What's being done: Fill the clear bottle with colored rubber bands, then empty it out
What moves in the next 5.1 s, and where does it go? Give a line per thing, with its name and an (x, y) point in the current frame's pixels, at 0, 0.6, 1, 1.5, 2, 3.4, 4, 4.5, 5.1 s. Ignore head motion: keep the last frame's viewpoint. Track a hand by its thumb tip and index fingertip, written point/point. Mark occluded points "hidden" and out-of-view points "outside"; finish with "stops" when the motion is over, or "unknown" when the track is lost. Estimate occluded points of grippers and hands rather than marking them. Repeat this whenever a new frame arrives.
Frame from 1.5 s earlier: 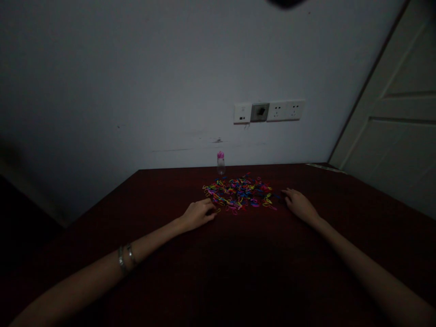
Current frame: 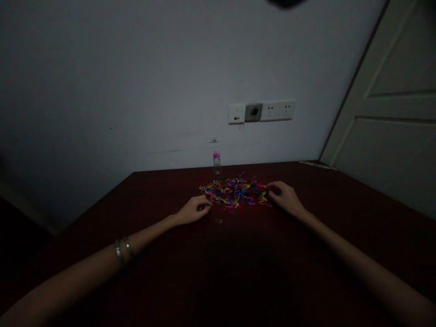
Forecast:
pink rubber band: (230, 211) (230, 211) (233, 209) (236, 207) (236, 209) (247, 215) stops
left hand: (210, 208)/(213, 207) (195, 181)/(199, 183) (197, 183)/(200, 185) (197, 184)/(201, 186) (199, 185)/(202, 187) (200, 185)/(203, 187) (199, 184)/(203, 185) (202, 185)/(203, 187) (207, 189)/(208, 191)
right hand: (270, 193)/(265, 189) (232, 211)/(234, 210) (234, 209)/(234, 211) (238, 209)/(238, 209) (237, 208)/(238, 208) (271, 198)/(270, 198) (277, 201)/(275, 200) (279, 199)/(279, 196) (281, 198)/(280, 198)

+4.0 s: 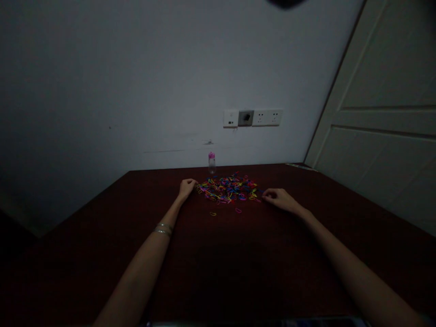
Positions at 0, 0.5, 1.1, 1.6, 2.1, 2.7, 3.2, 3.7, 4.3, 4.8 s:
black rubber band: (263, 197) (264, 195) (267, 195) (261, 209) stops
left hand: (195, 182)/(198, 184) (197, 183)/(198, 185) (202, 187)/(203, 189) (195, 188)/(196, 188) (202, 195)/(203, 195) (204, 196)/(205, 197) (199, 193)/(200, 194) (198, 192)/(200, 193) (200, 192)/(201, 194) (203, 188)/(206, 189)
right hand: (265, 197)/(264, 197) (267, 196)/(267, 193) (269, 195)/(268, 195) (265, 209)/(263, 211) (266, 200)/(265, 203) stops

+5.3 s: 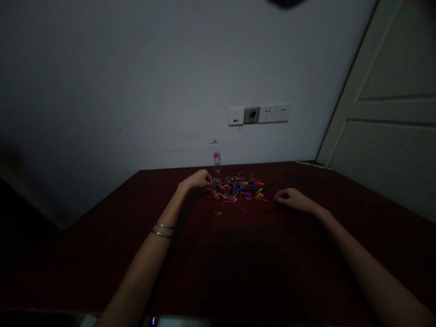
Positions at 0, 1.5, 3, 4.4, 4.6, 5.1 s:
blue rubber band: (213, 183) (200, 209) stops
black rubber band: hidden hidden (267, 187) (257, 189) (264, 193) (266, 208)
left hand: (207, 185)/(212, 186) (192, 187)/(194, 185) stops
right hand: (276, 200)/(274, 202) (275, 199)/(273, 202) (270, 188)/(267, 189) (258, 190)/(258, 193) (266, 192)/(266, 195) (282, 206)/(281, 208)

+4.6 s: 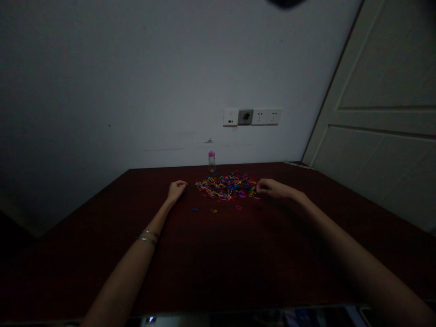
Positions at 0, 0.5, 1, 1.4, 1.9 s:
black rubber band: (257, 192) (259, 207) stops
left hand: (185, 186)/(188, 185) (185, 187)/(188, 186) (185, 186)/(188, 186) (188, 186)/(189, 184) (212, 195)/(211, 195)
right hand: (259, 191)/(259, 194) (273, 204)/(273, 206) (273, 190)/(273, 190) (277, 190)/(276, 190) (276, 191)/(275, 191)

